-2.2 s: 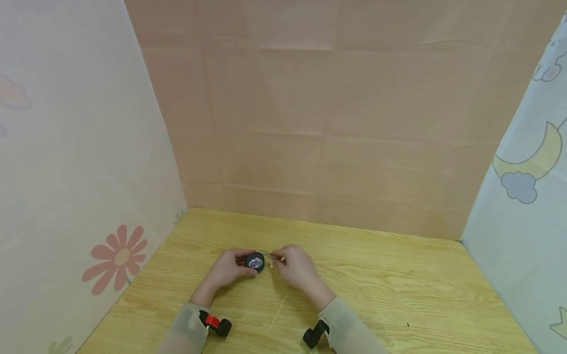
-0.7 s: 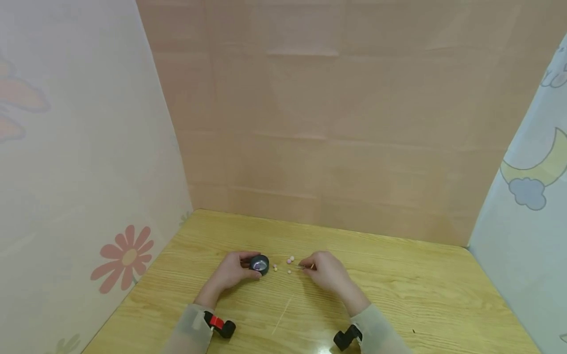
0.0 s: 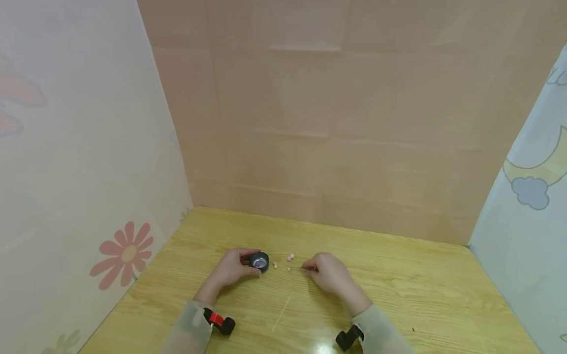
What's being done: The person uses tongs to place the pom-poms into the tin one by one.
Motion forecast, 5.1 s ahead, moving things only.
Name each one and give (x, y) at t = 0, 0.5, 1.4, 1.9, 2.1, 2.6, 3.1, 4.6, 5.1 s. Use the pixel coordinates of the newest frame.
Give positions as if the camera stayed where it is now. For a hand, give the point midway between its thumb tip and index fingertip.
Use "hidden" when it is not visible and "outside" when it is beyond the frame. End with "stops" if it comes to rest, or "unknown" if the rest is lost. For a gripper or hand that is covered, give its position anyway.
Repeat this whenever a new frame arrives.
metal tweezers: (303, 268) (302, 269) (303, 264) (302, 263) (299, 264) (291, 265) (281, 260) stops
small pale yellow pom-pom: (289, 268) (289, 268) (288, 264) (288, 262) (285, 262) (277, 263) (267, 259) hidden hidden
right hand: (308, 274) (308, 274) (309, 269) (308, 268) (306, 269) (297, 270) (285, 264) stops

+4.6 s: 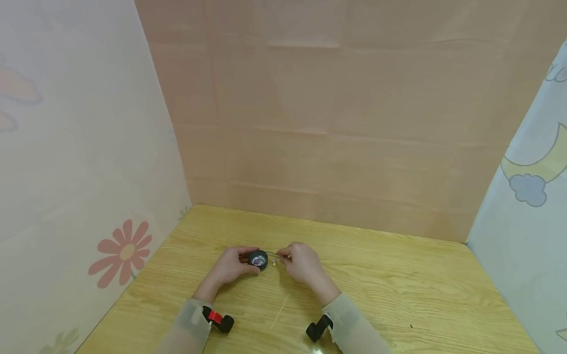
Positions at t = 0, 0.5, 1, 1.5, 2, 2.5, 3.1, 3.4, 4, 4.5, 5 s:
metal tweezers: (277, 255) (279, 254) (284, 253) (287, 259) (288, 261) (287, 263) (287, 263) (287, 263) (291, 262) (291, 260) (286, 254)
small yellow pom-pom: (275, 265) (275, 265) (275, 265) (275, 265) (275, 265) (275, 265) (275, 265) (275, 265) (280, 264) (277, 261) (272, 251)
right hand: (282, 260) (284, 259) (288, 259) (292, 262) (292, 266) (292, 267) (291, 268) (292, 267) (298, 268) (295, 266) (289, 259)

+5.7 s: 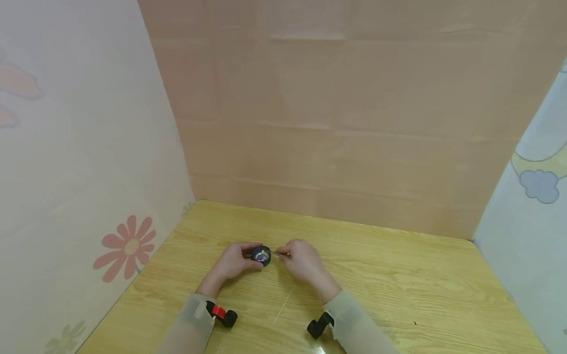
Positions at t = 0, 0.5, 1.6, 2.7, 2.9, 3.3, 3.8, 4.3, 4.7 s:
metal tweezers: (278, 253) (278, 251) (280, 255) (288, 252) (291, 252) (291, 257) stops
right hand: (281, 258) (281, 256) (284, 260) (292, 258) (296, 260) (296, 263) stops

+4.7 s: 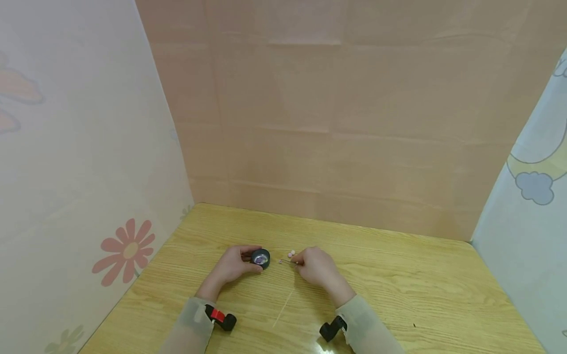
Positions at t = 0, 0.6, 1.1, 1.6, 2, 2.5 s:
metal tweezers: (291, 262) (291, 262) (291, 262) (291, 265) (290, 259) (277, 257)
small pink pom-pom: (280, 262) (280, 262) (280, 261) (279, 264) (278, 258) (265, 254)
right hand: (297, 268) (297, 268) (297, 268) (296, 271) (295, 265) (280, 261)

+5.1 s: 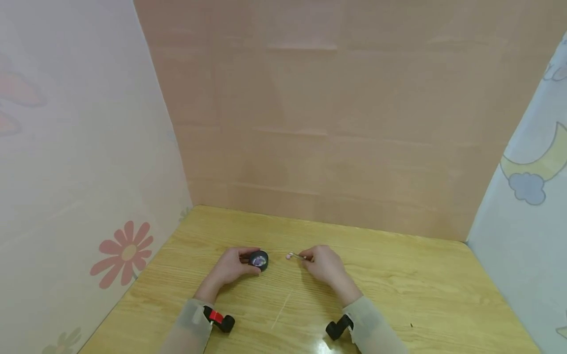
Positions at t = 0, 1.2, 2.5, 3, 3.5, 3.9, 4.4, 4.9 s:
metal tweezers: (301, 256) (299, 260) (295, 258) (284, 260) (278, 261) stops
larger pink pom-pom: (291, 254) (289, 255) (282, 253) (270, 256) (263, 258) stops
right hand: (303, 263) (302, 265) (299, 263) (289, 266) (281, 266) stops

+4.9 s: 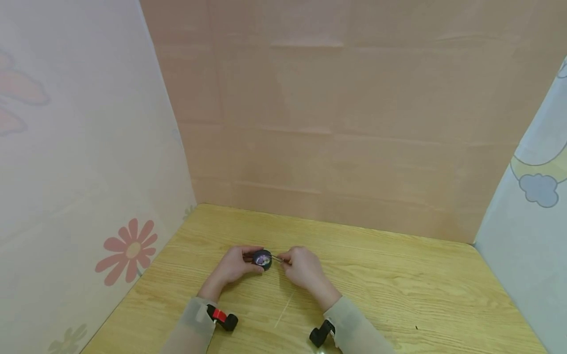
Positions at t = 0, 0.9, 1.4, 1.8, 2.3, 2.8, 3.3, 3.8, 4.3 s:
metal tweezers: (278, 259) (289, 251) (302, 253) stops
right hand: (283, 265) (291, 258) (306, 258) stops

